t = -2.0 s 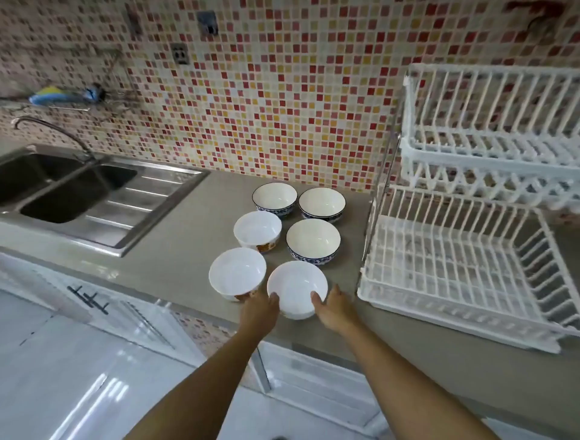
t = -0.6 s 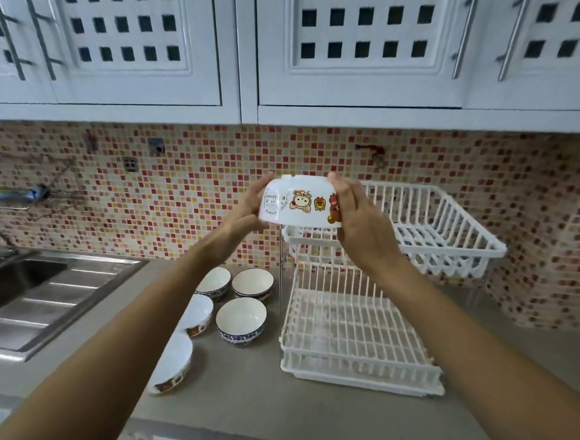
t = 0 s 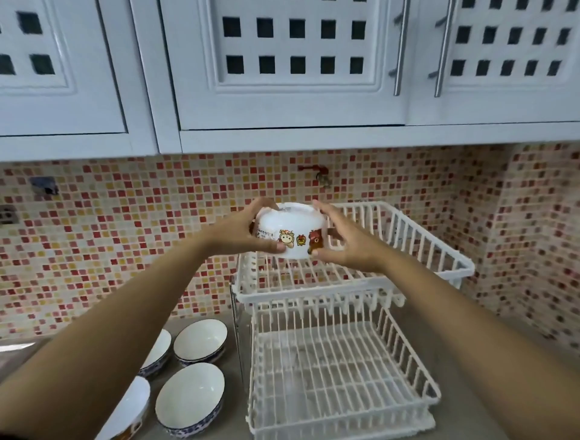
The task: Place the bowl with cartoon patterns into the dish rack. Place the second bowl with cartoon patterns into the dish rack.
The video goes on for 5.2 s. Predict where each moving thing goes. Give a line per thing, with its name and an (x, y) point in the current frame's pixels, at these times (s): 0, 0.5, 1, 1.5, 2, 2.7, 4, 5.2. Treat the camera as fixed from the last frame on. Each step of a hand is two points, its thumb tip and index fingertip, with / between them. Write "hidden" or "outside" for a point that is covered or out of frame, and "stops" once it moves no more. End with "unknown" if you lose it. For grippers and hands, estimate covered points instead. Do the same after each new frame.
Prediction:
white cartoon-patterned bowl: (291, 230) (301, 246) (299, 250) (297, 262) stops
white cartoon-patterned bowl: outside outside outside outside outside outside (270, 217) (294, 247)
left hand: (285, 247)/(279, 210) (298, 271)/(288, 235) (299, 268)/(285, 223) (253, 222)/(246, 194) (44, 302)/(40, 293) outside (271, 227)/(263, 196) (270, 228)/(262, 201)
right hand: (311, 255)/(314, 202) (314, 259)/(312, 223) (312, 260)/(309, 226) (289, 221)/(283, 197) (94, 276)/(104, 249) outside (282, 242)/(265, 183) (287, 236)/(281, 203)

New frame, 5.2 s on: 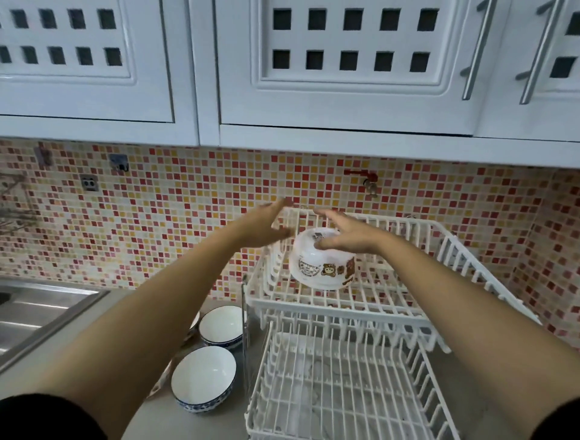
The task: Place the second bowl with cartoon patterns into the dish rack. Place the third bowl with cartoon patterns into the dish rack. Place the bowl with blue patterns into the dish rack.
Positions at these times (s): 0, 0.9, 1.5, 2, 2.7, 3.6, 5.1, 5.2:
white cartoon-patterned bowl: (161, 379) (145, 370) (141, 365) (154, 248) (305, 187) (326, 266) (331, 267) (331, 267)
left hand: (295, 233)/(293, 203) (107, 363)/(94, 363) (98, 374)/(100, 366) (119, 247)/(123, 231) (274, 200)/(284, 170) (308, 298)/(321, 227) (155, 307)/(155, 293) (162, 333)/(160, 326)
right hand: (312, 244)/(313, 208) (145, 356)/(169, 340) (160, 351)/(163, 338) (155, 231)/(162, 205) (337, 209)/(321, 162) (343, 302)/(343, 232) (206, 307)/(229, 302) (219, 336)/(240, 334)

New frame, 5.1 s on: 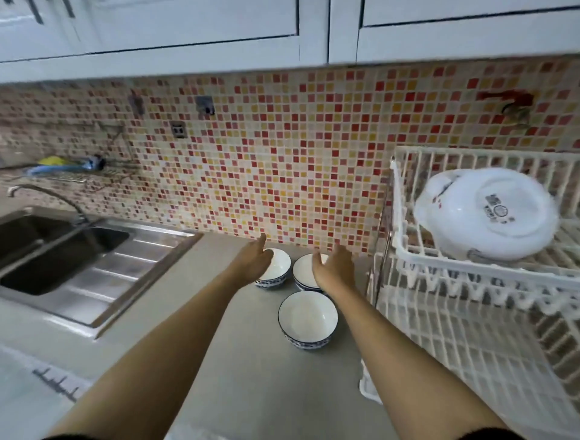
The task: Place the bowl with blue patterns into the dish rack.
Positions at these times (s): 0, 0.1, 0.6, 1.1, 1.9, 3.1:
blue rose-patterned bowl: (308, 319) (308, 319) (307, 318) (263, 244) outside outside
left hand: (269, 253)/(264, 240) (274, 278)/(268, 270) (283, 320)/(276, 316) (238, 218)/(243, 218) (528, 100)/(551, 24) outside
right hand: (317, 256)/(336, 252) (327, 284)/(344, 283) (327, 334)/(330, 332) (295, 238)/(298, 219) outside outside

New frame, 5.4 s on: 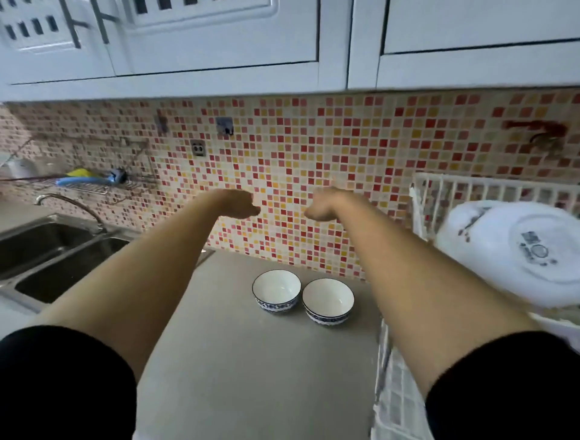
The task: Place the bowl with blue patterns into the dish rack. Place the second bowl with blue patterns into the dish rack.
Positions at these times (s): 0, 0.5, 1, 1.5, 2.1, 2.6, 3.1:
bowl with blue geometric flower band: (328, 301) (328, 301) (329, 301) (307, 255) (307, 161) outside outside

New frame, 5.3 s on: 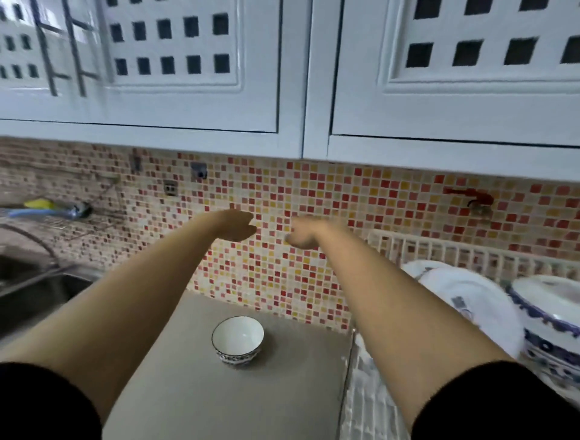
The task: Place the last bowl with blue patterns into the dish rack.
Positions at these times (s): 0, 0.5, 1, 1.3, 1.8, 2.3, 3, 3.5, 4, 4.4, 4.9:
blue rose-patterned bowl: (238, 340) (238, 340) (236, 337) (231, 336) (225, 265) (304, 205) outside outside outside outside outside
right hand: (283, 233)/(286, 224) (248, 311)/(268, 300) (241, 350)/(249, 356) (247, 354)/(250, 346) (257, 272)/(259, 256) (366, 226)/(369, 188) outside outside outside outside outside

